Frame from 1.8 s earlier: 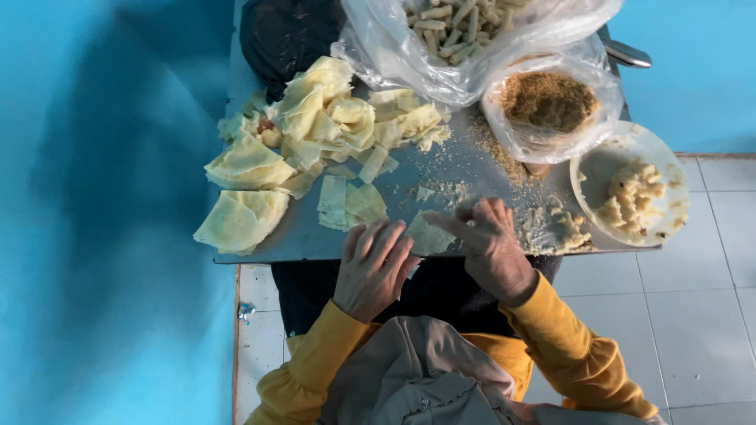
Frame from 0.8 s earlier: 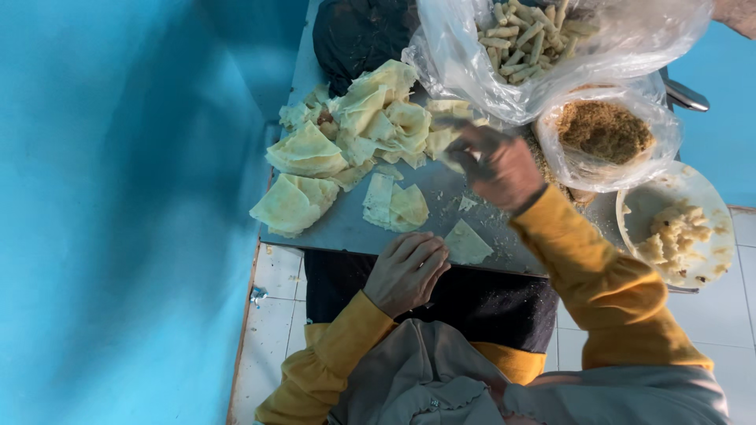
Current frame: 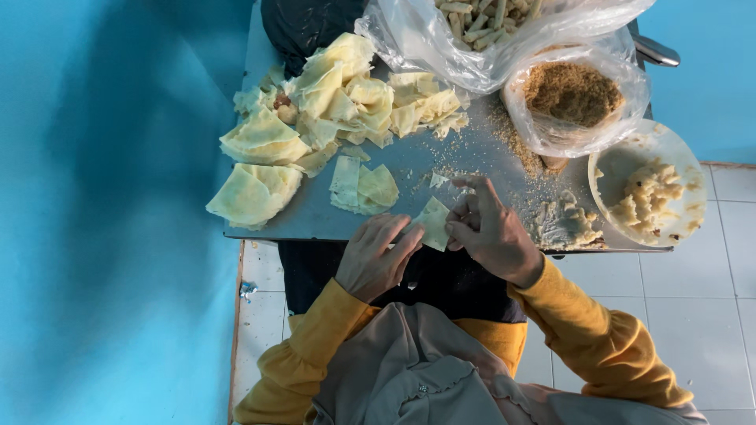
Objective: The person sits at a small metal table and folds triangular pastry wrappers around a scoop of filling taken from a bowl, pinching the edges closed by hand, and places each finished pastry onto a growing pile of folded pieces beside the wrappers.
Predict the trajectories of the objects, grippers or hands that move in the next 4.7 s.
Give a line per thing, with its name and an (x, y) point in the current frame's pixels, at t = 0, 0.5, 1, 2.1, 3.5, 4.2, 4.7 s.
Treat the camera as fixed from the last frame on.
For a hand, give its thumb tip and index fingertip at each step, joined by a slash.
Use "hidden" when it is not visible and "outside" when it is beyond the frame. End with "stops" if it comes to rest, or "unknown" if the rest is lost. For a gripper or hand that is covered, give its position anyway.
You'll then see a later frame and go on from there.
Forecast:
left hand: (415, 245)/(418, 228) (404, 247)/(420, 235) (400, 250)/(416, 240) (420, 225)/(411, 229) (423, 237)/(425, 227) (428, 243)/(432, 223) (422, 224)/(425, 222)
right hand: (452, 228)/(455, 185) (461, 225)/(473, 181) (544, 106)/(557, 72) (465, 225)/(474, 202) (469, 218)/(479, 177) (463, 228)/(456, 192) (444, 222)/(444, 173)

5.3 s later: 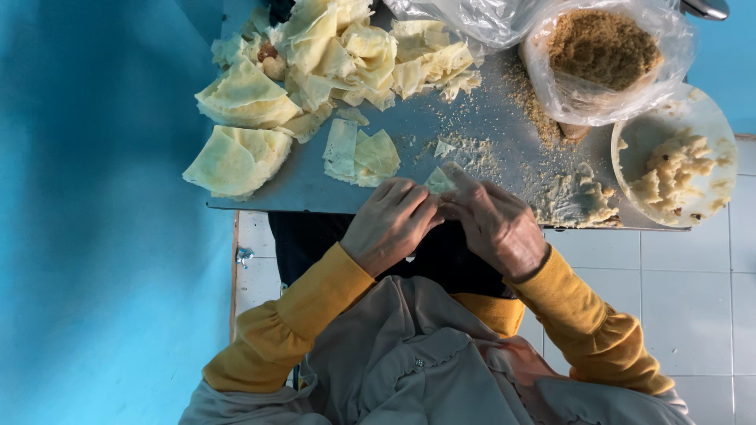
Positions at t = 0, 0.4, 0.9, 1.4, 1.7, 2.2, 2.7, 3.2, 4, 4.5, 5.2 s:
thin triangular pastry wrapper: (441, 189) (438, 187) (439, 185) (438, 184) (435, 190) (435, 181) (435, 168) hidden hidden hidden hidden
thin triangular pastry wrapper: (341, 149) (341, 149) (341, 149) (341, 149) (341, 149) (341, 149) (341, 149) (341, 149) (360, 135) (444, 188) (443, 191)
left hand: (436, 218)/(432, 199) (439, 189)/(430, 183) (427, 203)/(425, 192) (422, 209)/(428, 191) (420, 196)/(421, 187) (423, 211)/(426, 191) (438, 197)/(411, 135) (338, 160)/(338, 131) (353, 151)/(347, 146) (400, 186)/(401, 172) (417, 222)/(426, 200)
right hand: (448, 206)/(451, 165) (455, 192)/(455, 138) (450, 193)/(454, 144) (452, 203)/(462, 166) (452, 190)/(454, 140) (456, 197)/(449, 162) (460, 187)/(443, 150) (529, 58)/(551, 4) (399, 128)/(396, 62) (461, 167)/(469, 109) (596, 239)/(584, 196)

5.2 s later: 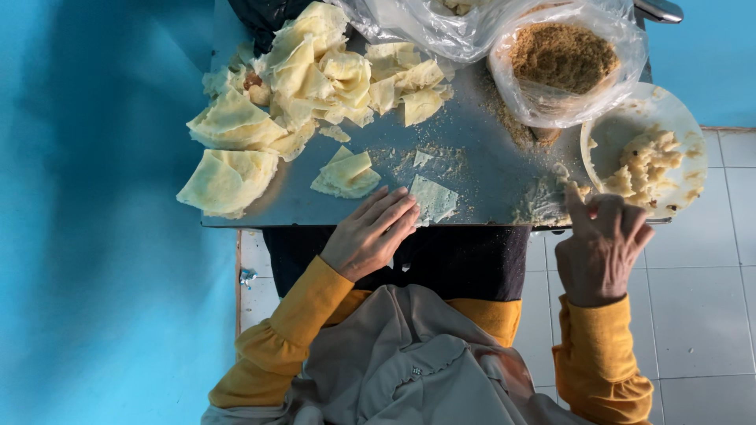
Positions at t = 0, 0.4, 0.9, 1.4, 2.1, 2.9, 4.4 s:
thin triangular pastry wrapper: (432, 199) (432, 195) (416, 193) (396, 190) (416, 185) (434, 188) (432, 198)
left hand: (409, 231)/(417, 209) (414, 208)/(410, 199) (413, 194)/(422, 179) (372, 203)/(384, 187) (399, 212)/(404, 200) (417, 219)/(423, 198) (413, 218)/(399, 201)
right hand: (588, 237)/(572, 195) (590, 219)/(559, 195) (612, 198)/(588, 172) (574, 245)/(549, 210) (440, 190)/(450, 158) (473, 195)/(478, 161) (457, 179)/(468, 123)

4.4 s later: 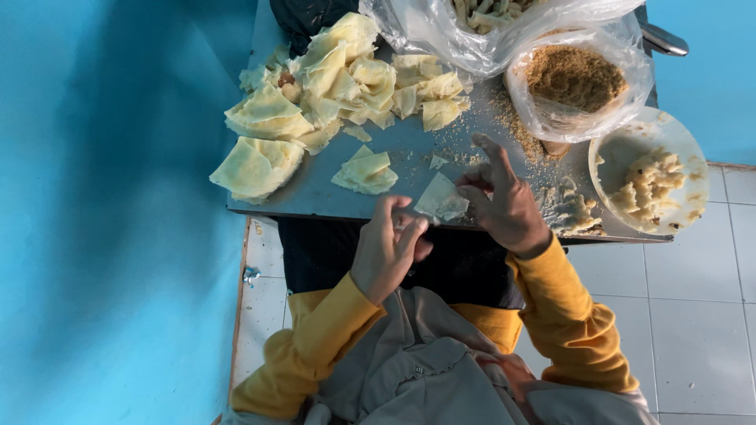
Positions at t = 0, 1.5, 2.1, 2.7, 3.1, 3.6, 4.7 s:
small yellow wrapper scrap: (442, 113) (442, 113) (452, 118) (455, 192) (447, 205) (445, 216) (439, 213)
left hand: (421, 224)/(408, 207) (425, 245)/(443, 213) (432, 205)/(432, 180) (451, 175)/(450, 170) (432, 195)/(423, 192) (432, 206)/(423, 204) (416, 218)/(402, 206)
right hand: (466, 189)/(480, 136) (492, 159)/(472, 157) (476, 107)/(476, 74) (469, 178)/(455, 132) (457, 197)/(459, 147) (454, 209)/(452, 159) (554, 69)/(571, 54)

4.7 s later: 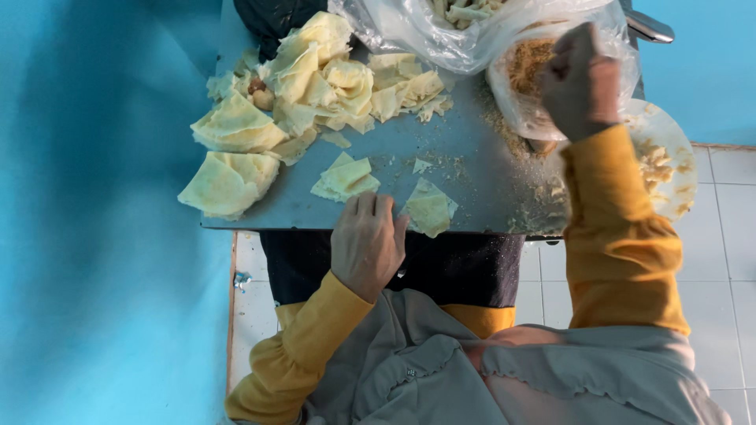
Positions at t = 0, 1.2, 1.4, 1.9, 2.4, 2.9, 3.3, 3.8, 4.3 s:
left hand: (404, 220)/(390, 208) (409, 222)/(417, 204) (414, 225)/(427, 207) (420, 214)/(425, 204) (419, 212)/(425, 195) (410, 201)/(426, 190) (419, 212)/(432, 197) (418, 199)/(425, 197) (414, 225)/(423, 204)
right hand: (538, 59)/(555, 44) (463, 203)/(459, 174) (462, 202)/(464, 174) (443, 221)/(438, 183) (441, 195)/(432, 162) (436, 196)/(428, 166) (438, 194)/(430, 156) (439, 196)/(432, 150) (445, 214)/(433, 178)

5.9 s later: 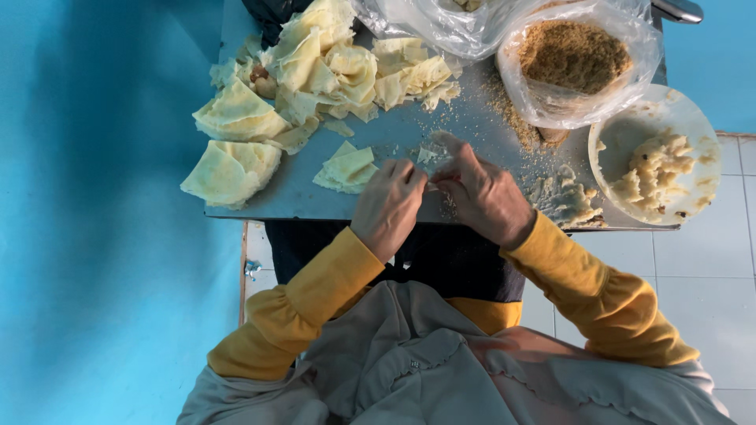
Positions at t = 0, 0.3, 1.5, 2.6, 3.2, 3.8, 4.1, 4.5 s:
thin triangular pastry wrapper: hidden hidden (357, 159) (403, 156) (468, 139) (433, 194) stops
small stack of cut wrappers: (345, 169) (345, 169) (368, 170) (340, 164) (357, 159) (333, 162) stops
left hand: (413, 194)/(421, 182) (421, 213)/(419, 187) (360, 175)/(347, 149) (400, 171)/(391, 140) (338, 154)/(337, 127) (409, 226)/(413, 210) (405, 231)/(415, 206) (413, 226)/(425, 204)
right hand: (443, 183)/(439, 139) (458, 208)/(441, 165) (386, 159)/(369, 130) (416, 178)/(450, 121) (472, 160)/(491, 114) (609, 241)/(583, 203) (570, 247)/(556, 210) (502, 203)/(462, 177)

